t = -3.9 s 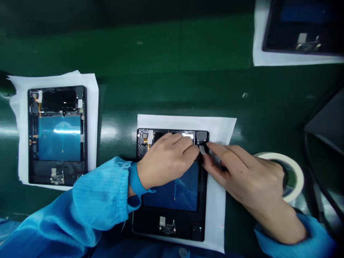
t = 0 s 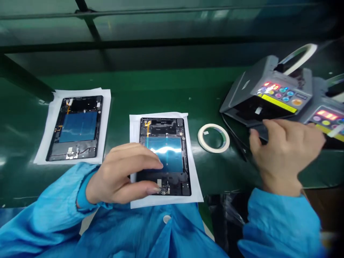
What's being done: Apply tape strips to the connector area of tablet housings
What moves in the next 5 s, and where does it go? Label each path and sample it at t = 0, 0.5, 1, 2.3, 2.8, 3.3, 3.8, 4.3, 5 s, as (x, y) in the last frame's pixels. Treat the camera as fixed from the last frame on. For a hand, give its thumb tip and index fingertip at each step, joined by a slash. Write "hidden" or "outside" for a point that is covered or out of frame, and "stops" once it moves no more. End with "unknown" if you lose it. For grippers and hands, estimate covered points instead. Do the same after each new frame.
small white tape strip: hidden hidden (182, 134) (183, 141) (181, 143) (184, 128) (183, 129) stops
left hand: (163, 191)/(170, 175) (151, 158)/(154, 156) (170, 143)/(164, 146) (178, 129)/(177, 133) stops

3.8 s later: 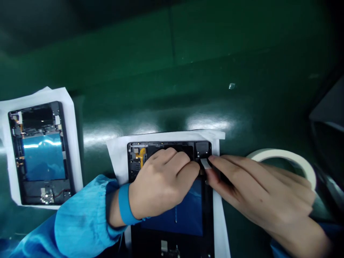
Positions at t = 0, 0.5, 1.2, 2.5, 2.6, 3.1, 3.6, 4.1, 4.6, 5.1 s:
right hand: (210, 167)/(212, 161) (209, 168)/(211, 162) (208, 167)/(205, 163) (214, 175)/(211, 162) (216, 173)/(212, 163) (210, 177)/(207, 170) (211, 177)/(209, 169) (216, 180)/(205, 170) (217, 176)/(214, 170) (210, 174)/(208, 169)

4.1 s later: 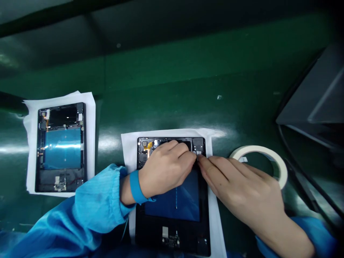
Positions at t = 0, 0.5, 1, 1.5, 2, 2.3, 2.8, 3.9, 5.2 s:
right hand: (210, 165)/(202, 158) (210, 162)/(207, 156) (205, 162)/(203, 157) (207, 164)/(201, 157) (209, 163)/(201, 155) (207, 165)/(199, 155) (202, 164)/(198, 154) (201, 174)/(199, 157) (205, 170)/(205, 159)

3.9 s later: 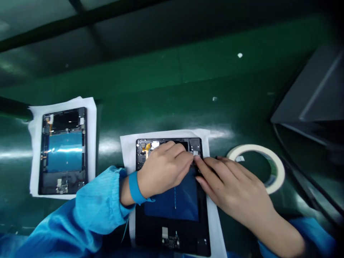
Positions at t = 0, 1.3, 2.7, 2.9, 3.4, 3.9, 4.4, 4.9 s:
left hand: (191, 161)/(187, 162) (191, 159)/(190, 159) (189, 155)/(186, 157) (188, 155)/(186, 157) (188, 159)/(186, 160) (142, 172)/(143, 155) (144, 173)/(145, 155) (144, 174)/(145, 156)

